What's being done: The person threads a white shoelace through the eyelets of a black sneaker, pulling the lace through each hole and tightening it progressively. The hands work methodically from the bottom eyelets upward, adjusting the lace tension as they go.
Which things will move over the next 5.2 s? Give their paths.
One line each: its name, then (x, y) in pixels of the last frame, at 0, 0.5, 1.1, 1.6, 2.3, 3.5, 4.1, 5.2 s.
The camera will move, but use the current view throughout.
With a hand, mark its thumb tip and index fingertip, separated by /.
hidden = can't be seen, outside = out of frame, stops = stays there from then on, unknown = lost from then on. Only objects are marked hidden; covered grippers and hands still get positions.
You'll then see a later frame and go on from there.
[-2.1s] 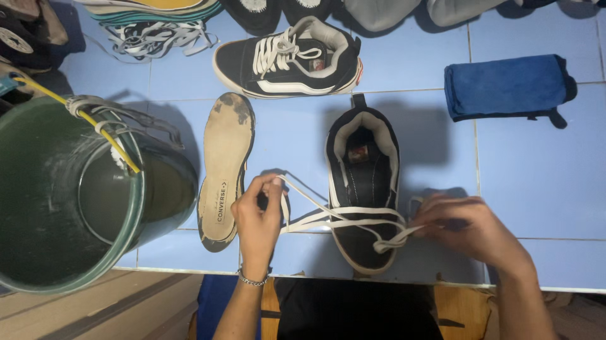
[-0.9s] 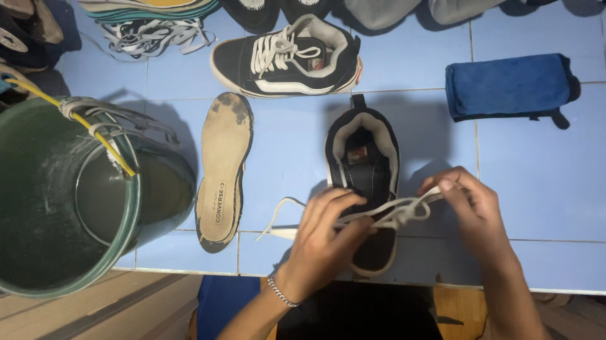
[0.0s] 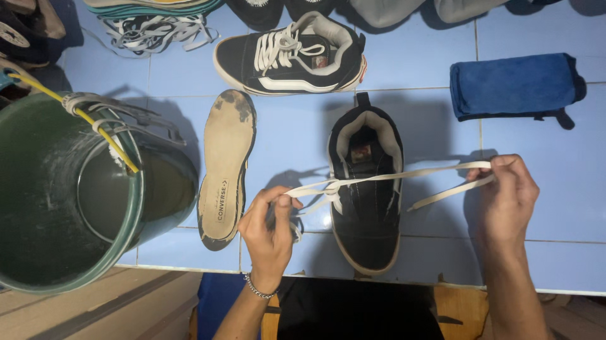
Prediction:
white shoelace: (350, 183) (347, 192) (348, 195) (361, 186) (355, 195) (353, 195) (344, 197) (357, 240)
left hand: (285, 197)/(291, 193) (322, 214)/(324, 212) (295, 187)/(301, 183) (279, 181)/(284, 179) (298, 199)/(281, 171) (271, 200)/(273, 198) (285, 210)/(248, 189) (323, 229)/(326, 231)
right hand: (494, 163)/(488, 170) (352, 223)/(361, 205) (381, 218)/(377, 219) (472, 191)/(466, 196) (462, 197)/(498, 176) (460, 186)/(458, 189) (447, 186)/(467, 167) (465, 199)/(496, 182)

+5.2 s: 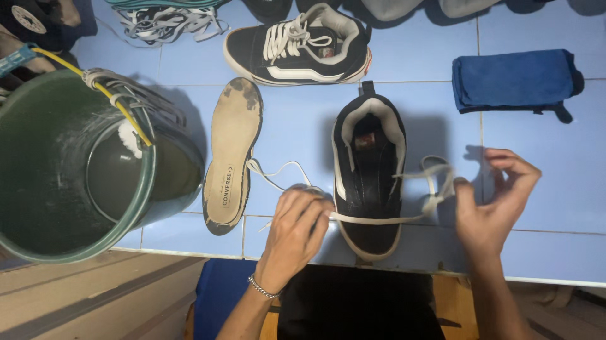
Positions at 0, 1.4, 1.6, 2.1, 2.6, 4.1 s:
white shoelace: (360, 220) (358, 202) (362, 209) (358, 208) (359, 219) (363, 219)
left hand: (327, 210)/(330, 213) (320, 204)/(322, 205) (327, 209)/(328, 209) (327, 207)/(328, 206) (346, 208)/(346, 193) (357, 208)/(364, 199)
right hand: (466, 184)/(496, 166) (416, 200)/(413, 201) (418, 205)/(420, 212) (414, 202)/(414, 202) (416, 207)/(418, 206) (429, 204)/(434, 217)

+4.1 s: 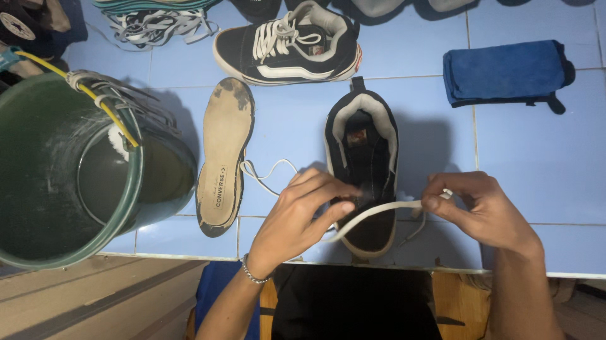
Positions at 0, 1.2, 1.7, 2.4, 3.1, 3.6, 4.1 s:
white shoelace: (358, 217) (338, 163) (281, 188) (366, 175) (338, 152) (357, 159) (364, 163)
left hand: (350, 205)/(358, 196) (282, 153)/(289, 171) (400, 198)/(398, 178) (346, 164)/(339, 172) (278, 139)/(284, 150) (318, 152)/(324, 162) (384, 189)/(365, 175)
right hand: (424, 200)/(430, 213) (433, 179)/(437, 191) (405, 201)/(408, 199) (434, 186)/(440, 199) (450, 186)/(452, 189) (468, 161)/(470, 159) (415, 201)/(410, 199)

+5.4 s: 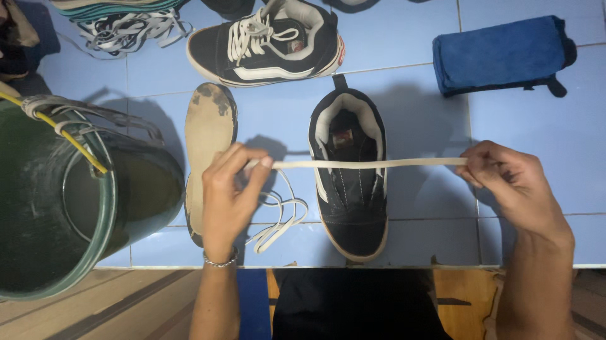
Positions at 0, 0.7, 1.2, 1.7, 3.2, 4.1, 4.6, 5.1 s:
white shoelace: (327, 164) (268, 186) (365, 184) (348, 211) (280, 181) (284, 187) (284, 188) (279, 188)
left hand: (269, 160)/(269, 166) (372, 181)/(362, 181) (358, 177)/(348, 176) (362, 169)/(367, 165) (373, 195)/(372, 192) (385, 189)/(367, 201) stops
right hand: (470, 159)/(466, 181) (394, 180)/(388, 194) (403, 203)/(392, 199) (402, 203)/(397, 203) (395, 207)/(391, 215) (387, 222)/(395, 227) (395, 217)/(390, 211) (386, 220)/(385, 218)

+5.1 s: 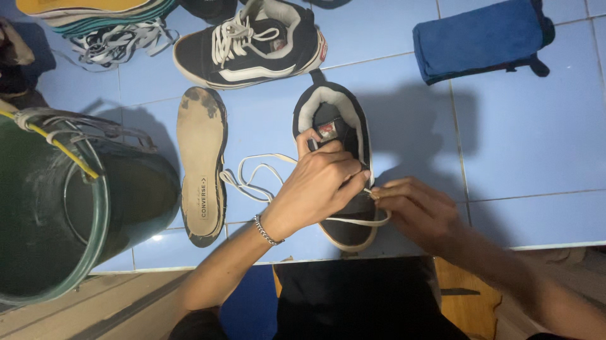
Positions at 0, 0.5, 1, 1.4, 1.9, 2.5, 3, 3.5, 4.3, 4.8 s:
white shoelace: (265, 182) (266, 181) (260, 183) (257, 180) (254, 180) (254, 184) (253, 185) (252, 185) (249, 185) (246, 184)
left hand: (369, 173)/(349, 189) (372, 175)/(351, 190) (359, 181)/(352, 186) (354, 193)/(354, 181) (355, 185)/(361, 175) (353, 189)/(353, 182) (355, 183)/(350, 185) (327, 179)/(334, 189) (330, 167)/(325, 181) (328, 163)/(325, 170)
right hand: (372, 208)/(371, 206) (359, 217)/(364, 213) (383, 197)/(381, 188) (376, 197)/(376, 191) (373, 191)/(377, 190) (388, 175)/(356, 160) (422, 172)/(371, 177) (420, 175)/(373, 178) (421, 175)/(377, 181) (434, 177)/(381, 183)

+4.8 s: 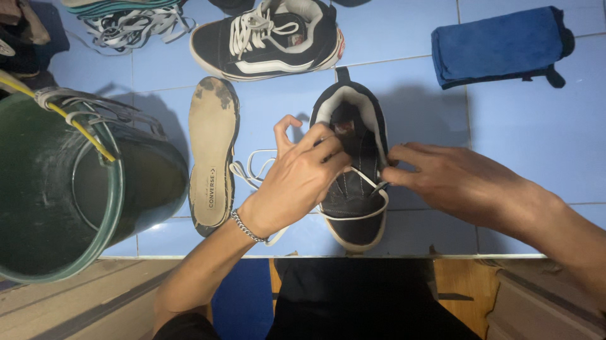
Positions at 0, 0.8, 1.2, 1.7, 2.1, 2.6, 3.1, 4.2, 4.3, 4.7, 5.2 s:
white shoelace: (260, 175) (270, 173) (272, 172) (265, 171) (264, 170) (263, 170) (266, 174) (263, 169) (263, 169) (262, 169) (321, 194)
black sneaker with grey lining: (350, 164) (355, 165) (355, 165) (355, 165) (357, 166) (360, 165) (359, 165) (359, 167) (360, 167) (363, 166) (357, 164)
left hand: (343, 159)/(340, 166) (365, 186)/(366, 184) (372, 180)/(365, 185) (365, 176)/(359, 178) (372, 161)/(352, 167) (364, 155)/(348, 157) (365, 180)/(369, 172) (349, 154)/(356, 163) (352, 154)/(356, 161) (359, 146)/(353, 156) (319, 173)/(322, 148)
right hand: (446, 180)/(393, 182) (406, 195)/(385, 192) (409, 190)/(390, 194) (420, 186)/(382, 188) (427, 185)/(391, 194) (426, 184)/(402, 197) (402, 201)/(384, 193) (416, 192)/(402, 201) (416, 194)/(397, 199) (427, 191)/(401, 203) (380, 196)/(377, 182)

